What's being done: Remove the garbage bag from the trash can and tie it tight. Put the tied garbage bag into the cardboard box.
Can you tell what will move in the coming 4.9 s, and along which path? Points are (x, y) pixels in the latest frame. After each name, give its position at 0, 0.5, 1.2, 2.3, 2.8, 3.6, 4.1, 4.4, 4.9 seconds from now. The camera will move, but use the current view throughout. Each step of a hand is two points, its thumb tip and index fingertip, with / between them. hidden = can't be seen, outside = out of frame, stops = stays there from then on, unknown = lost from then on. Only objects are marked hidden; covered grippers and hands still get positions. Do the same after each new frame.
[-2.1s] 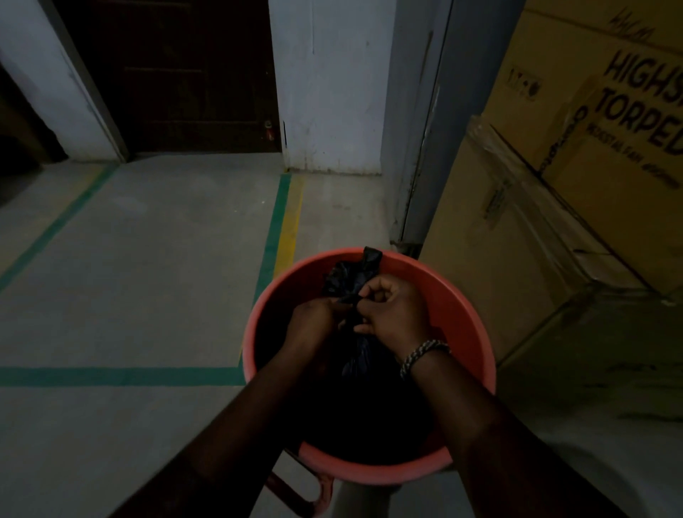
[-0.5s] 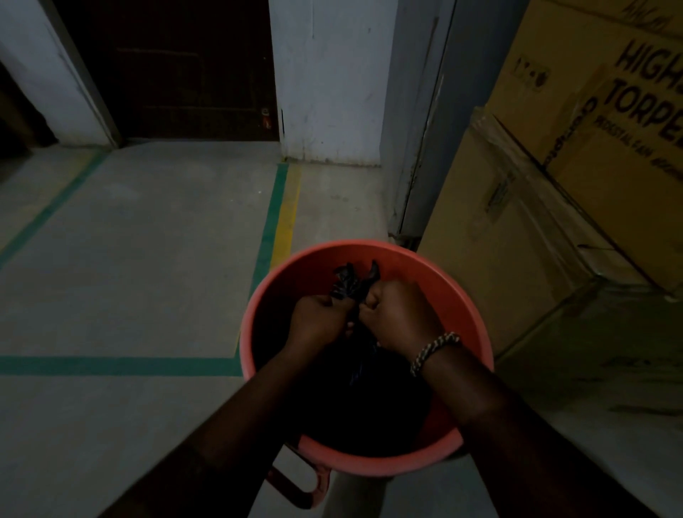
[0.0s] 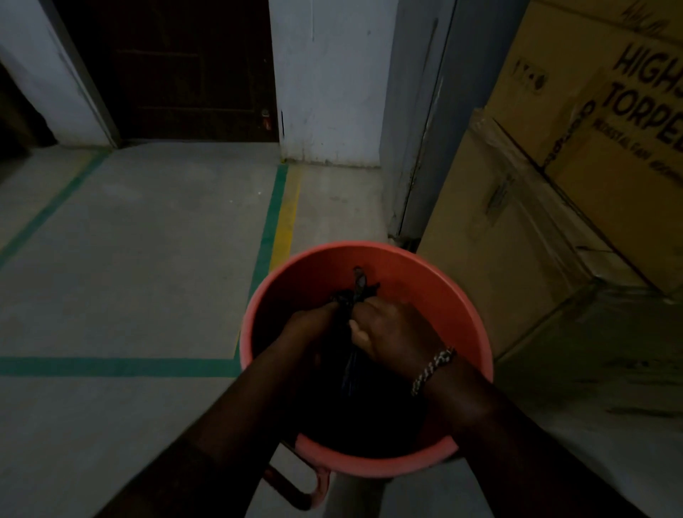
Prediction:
full black garbage bag: (357, 376) (358, 383) (359, 383) (358, 363) (356, 363) (365, 329) (391, 219) hidden hidden
left hand: (341, 308)/(340, 315) (355, 312)/(365, 303) (374, 324)/(365, 317) unknown
right hand: (354, 328)/(362, 329) (364, 308)/(368, 313) (369, 308)/(374, 319) (400, 401)/(402, 304) (395, 379)/(385, 332) (414, 321)/(420, 295) (463, 191)/(473, 143) unknown

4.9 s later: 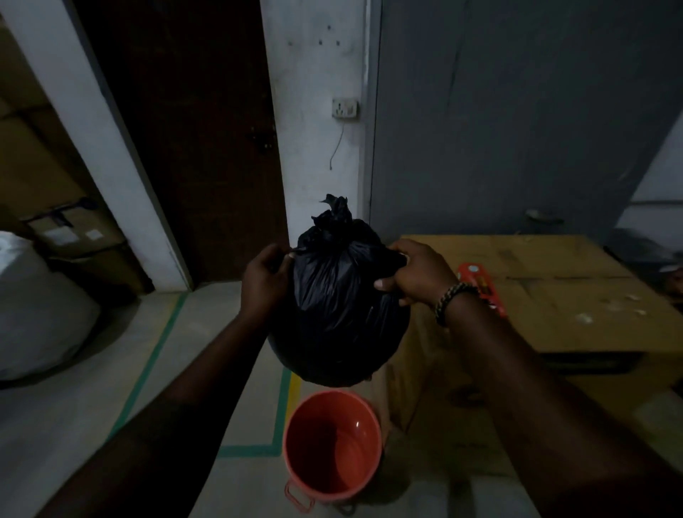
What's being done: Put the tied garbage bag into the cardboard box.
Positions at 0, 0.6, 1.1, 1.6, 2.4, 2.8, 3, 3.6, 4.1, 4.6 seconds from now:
full black garbage bag: (339, 299) (452, 238) (628, 211) outside outside outside outside outside outside outside
left hand: (293, 253)/(294, 264) (400, 152)/(406, 156) (584, 129)/(585, 134) outside outside outside outside outside outside outside
right hand: (376, 281)/(382, 252) (523, 204)/(527, 170) outside outside outside outside outside outside outside outside

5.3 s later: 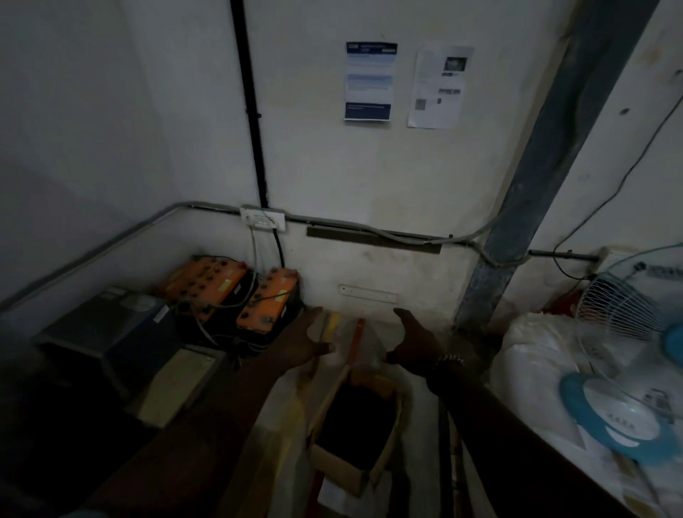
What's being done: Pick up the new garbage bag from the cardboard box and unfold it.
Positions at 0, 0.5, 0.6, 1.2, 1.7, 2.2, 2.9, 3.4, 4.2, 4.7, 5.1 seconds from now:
left hand: (343, 344)/(322, 309) (267, 445)/(247, 392) (234, 482)/(201, 425) unknown
right hand: (383, 361)/(397, 308) (342, 420)/(340, 349) (316, 451)/(310, 368) outside unknown

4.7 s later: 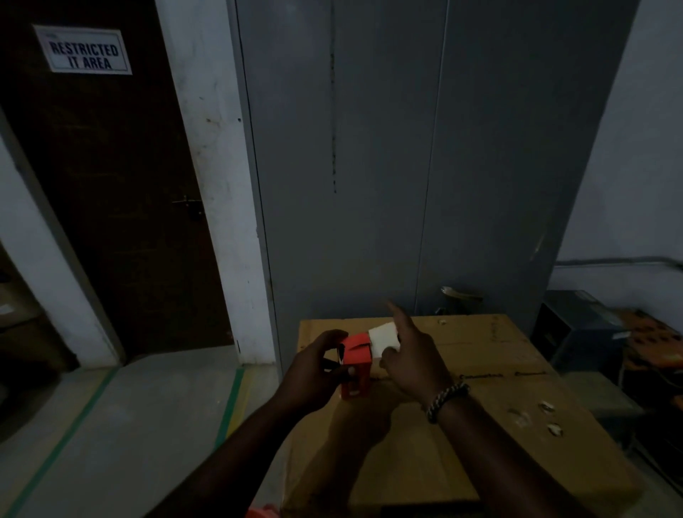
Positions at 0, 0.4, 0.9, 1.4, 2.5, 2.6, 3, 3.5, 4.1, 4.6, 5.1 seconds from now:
small red carton: (356, 364) (358, 367) (362, 366) (366, 364) (363, 371) (364, 372) (363, 381) (368, 394) (371, 418) stops
empty black garbage bag: hidden hidden hidden (363, 341) (369, 360) (369, 360) (365, 363) (379, 346) (386, 341) (383, 345) (380, 350)
left hand: (353, 368)/(346, 331) (355, 368)/(348, 330) (359, 375)/(355, 327) (362, 372)/(358, 333) (373, 387)/(365, 345) (373, 387)/(366, 346) (370, 385)/(361, 348) (370, 396)/(359, 348) (365, 448)/(361, 358) (379, 390)/(361, 337) (368, 354)/(372, 334)
right hand: (387, 348)/(381, 306) (371, 344)/(371, 328) (367, 336)/(368, 339) (378, 340)/(373, 335) (366, 368)/(367, 344) (364, 371)/(367, 348) (371, 362)/(372, 357) (397, 331)/(398, 330) (408, 327)/(406, 327) (401, 330)/(397, 327) (396, 327)/(390, 324)

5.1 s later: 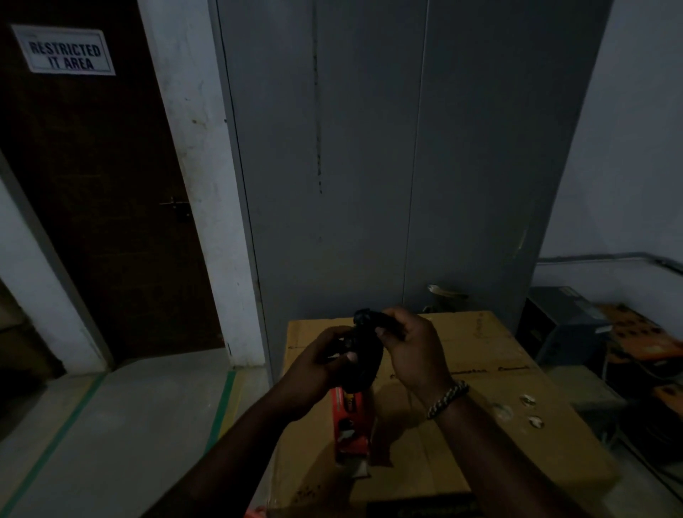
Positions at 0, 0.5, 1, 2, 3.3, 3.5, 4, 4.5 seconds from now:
empty black garbage bag: (363, 348) (340, 365) (345, 369) (342, 285) (348, 284) (347, 286) (341, 253) (340, 245)
left hand: (352, 352)/(355, 333) (321, 311)/(323, 289) (328, 309)/(337, 298) (348, 260)/(332, 230) (340, 272)/(357, 236) (343, 282)/(360, 256) (347, 269)/(338, 268) (345, 255)/(351, 260)
right hand: (378, 325)/(372, 322) (362, 354)/(348, 357) (350, 334)/(333, 301) (365, 259)/(358, 260) (370, 253)/(368, 232) (369, 254)/(366, 219) (373, 246)/(382, 232) (372, 240)/(372, 212)

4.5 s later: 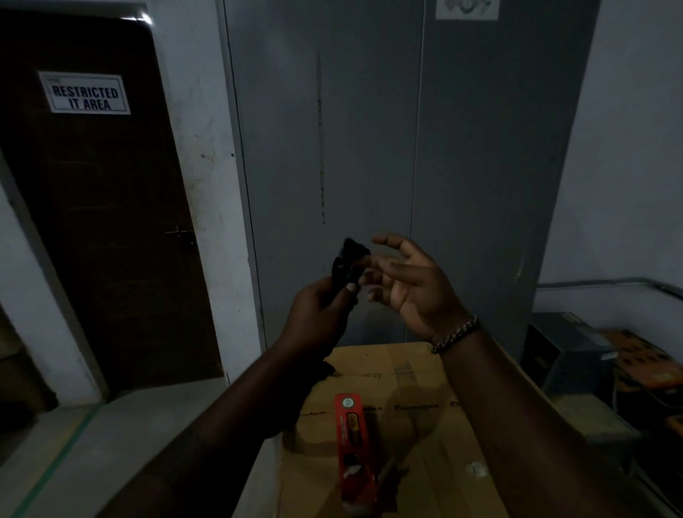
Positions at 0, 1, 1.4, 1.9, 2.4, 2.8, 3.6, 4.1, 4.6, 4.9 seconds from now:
empty black garbage bag: (345, 276) (348, 320) (348, 307) (339, 302) (355, 306) (348, 283) (348, 293) (353, 294) (357, 275) (365, 289)
left hand: (350, 286)/(356, 291) (336, 271)/(339, 284) (323, 262)/(325, 270) (321, 275)/(323, 286) (304, 275)/(308, 261) (321, 294)/(329, 273) (296, 265)/(316, 269) (282, 276)/(288, 273) (309, 299)/(306, 260) (311, 312)/(319, 303)
right hand: (376, 271)/(376, 245) (377, 266)/(380, 279) (396, 255)/(392, 273) (383, 296)/(380, 283) (418, 262)/(412, 271) (388, 296)/(382, 267) (386, 303)/(384, 268) (431, 262)/(432, 285) (415, 287)/(407, 259) (411, 281)/(405, 274)

